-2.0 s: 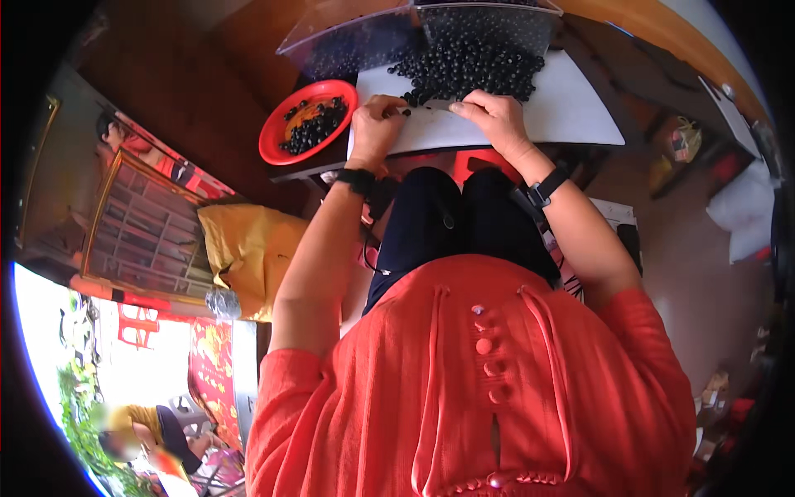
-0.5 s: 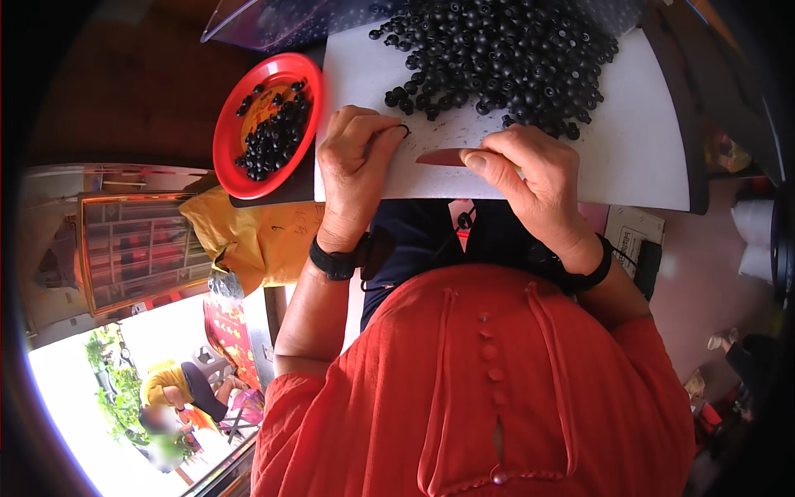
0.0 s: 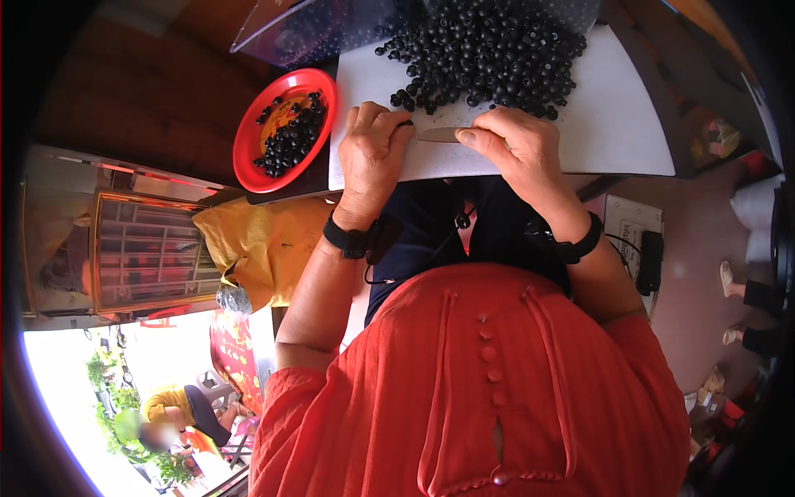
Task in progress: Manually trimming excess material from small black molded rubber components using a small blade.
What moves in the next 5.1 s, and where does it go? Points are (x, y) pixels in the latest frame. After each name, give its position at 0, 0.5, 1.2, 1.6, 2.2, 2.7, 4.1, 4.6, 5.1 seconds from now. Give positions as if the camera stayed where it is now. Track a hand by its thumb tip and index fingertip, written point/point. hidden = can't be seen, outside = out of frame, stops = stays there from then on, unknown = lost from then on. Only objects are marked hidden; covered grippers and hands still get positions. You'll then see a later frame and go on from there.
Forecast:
small knife: (445, 134) (446, 134) (439, 111) (437, 114) (436, 117) (457, 117) (432, 125) (476, 107) (466, 110)
left hand: (409, 128)/(406, 118) (409, 129)/(408, 123) (402, 119)/(414, 104) (409, 124)/(420, 101) (407, 123)/(421, 104) (319, 119)/(327, 98) (285, 188)/(279, 188) (388, 139)/(388, 129) (421, 116)/(418, 108)
right hand: (461, 134)/(478, 134) (461, 131)/(478, 132) (456, 114)/(468, 126) (455, 114)/(476, 130) (452, 117)/(480, 134) (476, 117)/(476, 123) (455, 129)/(466, 132) (497, 113)/(494, 116) (491, 114)/(489, 116)

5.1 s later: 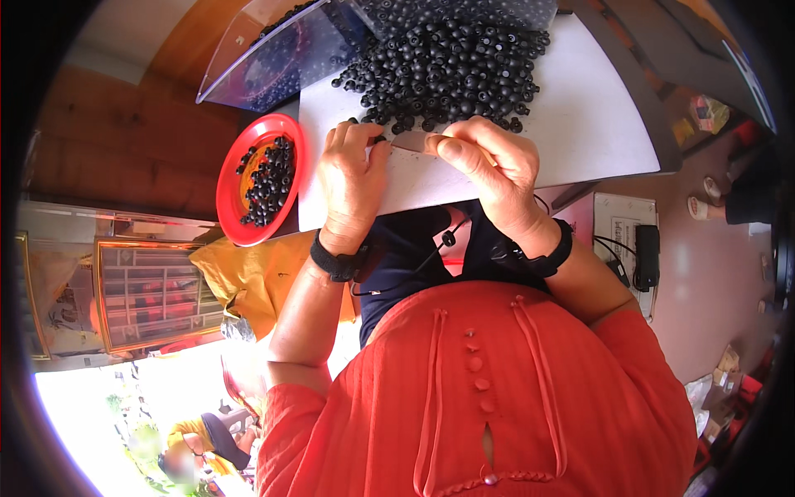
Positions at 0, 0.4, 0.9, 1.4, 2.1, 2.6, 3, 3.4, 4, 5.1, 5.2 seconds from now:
small knife: (414, 142) (414, 142) (406, 138) (389, 151) (387, 157) (395, 160) (411, 140) (403, 137) (392, 144) (390, 134) (387, 127)
small black rubber part: (376, 139) (376, 145) (376, 152) (361, 163) (363, 167) (324, 169) hidden hidden hidden hidden hidden
small black rubber part: hidden hidden hidden hidden hidden hidden hidden (367, 135) (372, 157) hidden hidden
left hand: (382, 146)/(378, 138) (380, 146)/(376, 139) (373, 161)/(376, 149) (351, 165)/(364, 142) (362, 172)/(370, 145) (320, 176)/(327, 154) (330, 163)/(324, 153) (361, 140)/(361, 127) (368, 163)/(365, 154) (364, 178)/(375, 166) (393, 233)/(403, 226)
right hand: (439, 142)/(440, 142) (438, 142)/(437, 142) (427, 142)/(432, 144) (402, 153)/(427, 162) (400, 159)/(428, 167) (405, 162)/(423, 166) (431, 146)/(433, 145) (421, 142)/(429, 145) (411, 149)/(422, 149) (407, 138)/(425, 141) (405, 137)/(422, 139)

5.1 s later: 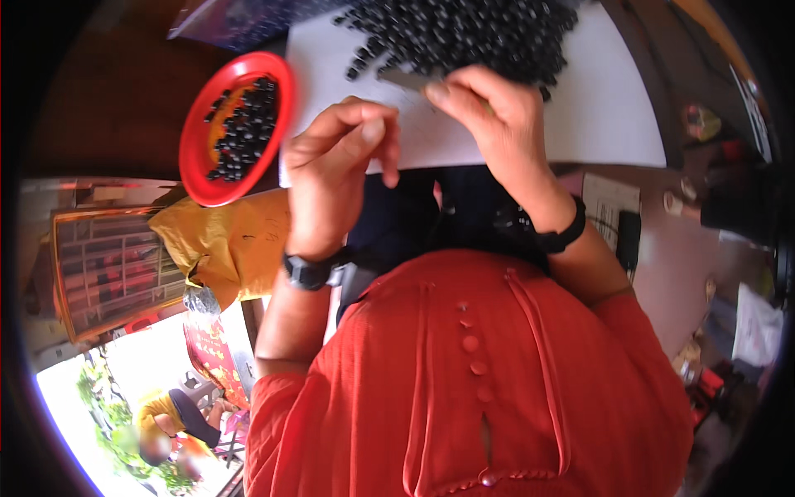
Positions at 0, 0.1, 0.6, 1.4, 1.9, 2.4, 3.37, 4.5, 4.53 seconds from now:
small knife: (407, 81) (407, 72) (404, 115) (402, 117) (413, 98) (404, 104) (438, 116) (398, 103) (397, 103)
small black rubber part: hidden hidden hidden hidden (361, 109) (350, 122) (362, 110) (373, 111) (372, 111)
left hand: (377, 126)/(391, 114) (405, 195)/(415, 187) (428, 188)/(434, 175) (399, 218)/(400, 205) (384, 124)/(380, 108) (347, 141)/(346, 113) (357, 117)/(360, 104) (359, 111)/(374, 91) (359, 111)/(375, 91)
right hand: (430, 88)/(445, 95) (429, 86)/(443, 92) (427, 121)/(440, 113) (427, 124)/(436, 114) (439, 103)/(445, 104) (426, 109)/(440, 103) (464, 119)/(477, 122) (418, 105)/(437, 114) (418, 106)/(437, 115)

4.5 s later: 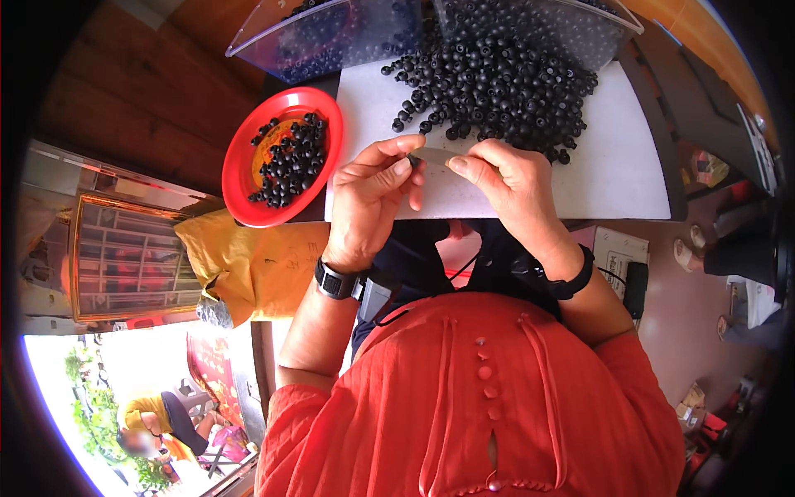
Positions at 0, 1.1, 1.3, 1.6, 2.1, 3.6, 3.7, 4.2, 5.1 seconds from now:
small knife: (436, 155) (467, 139) (461, 142) (460, 145) (456, 148) (436, 149) (435, 151) (432, 154) (440, 160)
small black rubber part: (397, 125) (397, 125) (388, 122) (390, 152) (390, 147) (411, 155) (414, 158) (410, 163) (420, 166)
left hand: (402, 160)/(417, 142) (398, 135)/(392, 123) (398, 130)/(390, 119) (382, 158)/(395, 147) (397, 152)/(388, 143) (403, 158)/(419, 136) (405, 159)/(421, 136) (405, 166)/(419, 141) (416, 170)/(430, 155)
right hand: (455, 160)/(470, 169) (485, 149)/(486, 151) (480, 151)/(482, 153) (481, 154)/(481, 153) (478, 155)/(479, 155) (455, 152)/(466, 160) (453, 153)/(465, 162) (451, 156)/(466, 165) (457, 161)/(468, 166)

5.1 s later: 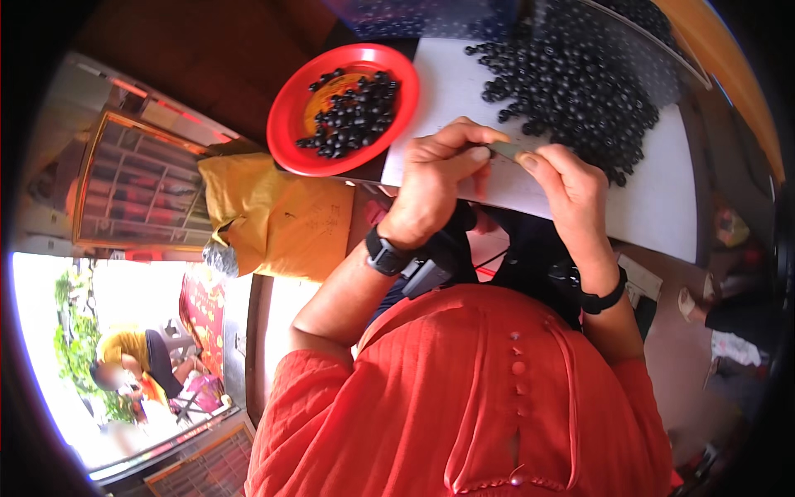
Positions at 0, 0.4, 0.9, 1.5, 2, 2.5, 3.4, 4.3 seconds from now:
small knife: (508, 152) (518, 159) (550, 173) (545, 159) (512, 147) (515, 141) (505, 146) (504, 149)
small black rubber part: hidden hidden hidden (490, 118) (494, 140) (491, 138) (486, 145) (484, 143)
left hand: (485, 155)/(503, 144) (446, 138)/(463, 116) (470, 138)/(472, 122) (482, 118)/(488, 111) (485, 135)/(500, 127) (481, 139)/(502, 121) (477, 142)/(497, 127) (476, 142)/(497, 130)
right hand: (525, 157)/(534, 164) (533, 161)/(538, 165) (558, 171)/(556, 173) (563, 165)/(560, 168) (532, 152)/(535, 158) (536, 146)/(539, 154) (525, 152)/(534, 161) (525, 153)/(535, 161)

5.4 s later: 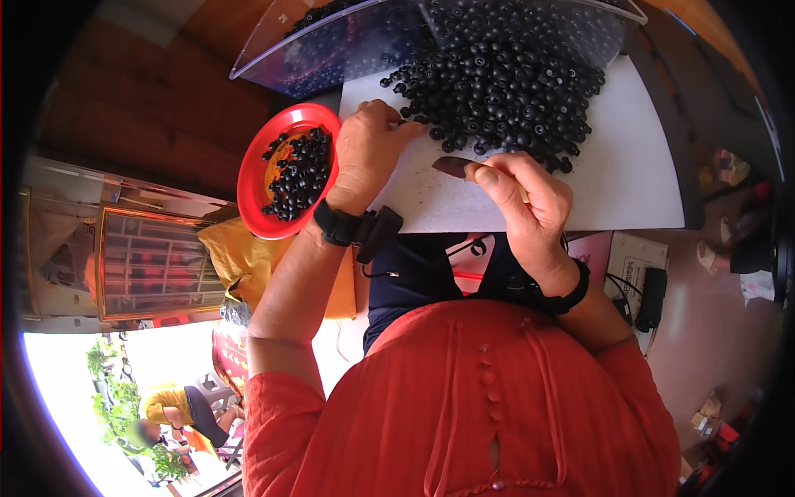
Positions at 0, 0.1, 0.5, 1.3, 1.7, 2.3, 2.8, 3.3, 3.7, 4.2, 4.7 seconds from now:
small knife: (456, 168) (454, 169) (451, 166) (443, 167) (441, 167) (436, 168) (432, 172) (439, 171) (430, 176) (432, 180) (619, 126)
small black rubber part: (402, 122) (397, 122) (392, 172) (387, 186) (397, 171) (411, 177) (409, 180) (408, 179) (407, 184) hidden hidden
left hand: (415, 126)/(392, 122) (410, 128)/(390, 122) (408, 179)/(400, 166) (386, 197)/(388, 177) (392, 179)/(403, 163) (406, 181)/(420, 157) (406, 182)/(421, 160) (403, 181)/(419, 162) (398, 179)/(412, 162) (349, 171)/(343, 150) (505, 201)/(511, 180)
right hand: (478, 168)/(481, 168) (477, 170)/(480, 170) (474, 169)/(477, 169) (465, 168)/(473, 166) (462, 167)/(471, 168) (457, 168)/(467, 173) (454, 172)/(470, 178) (456, 172)/(470, 176) (449, 175)/(467, 180) (462, 182)/(468, 176) (620, 140)/(631, 135)

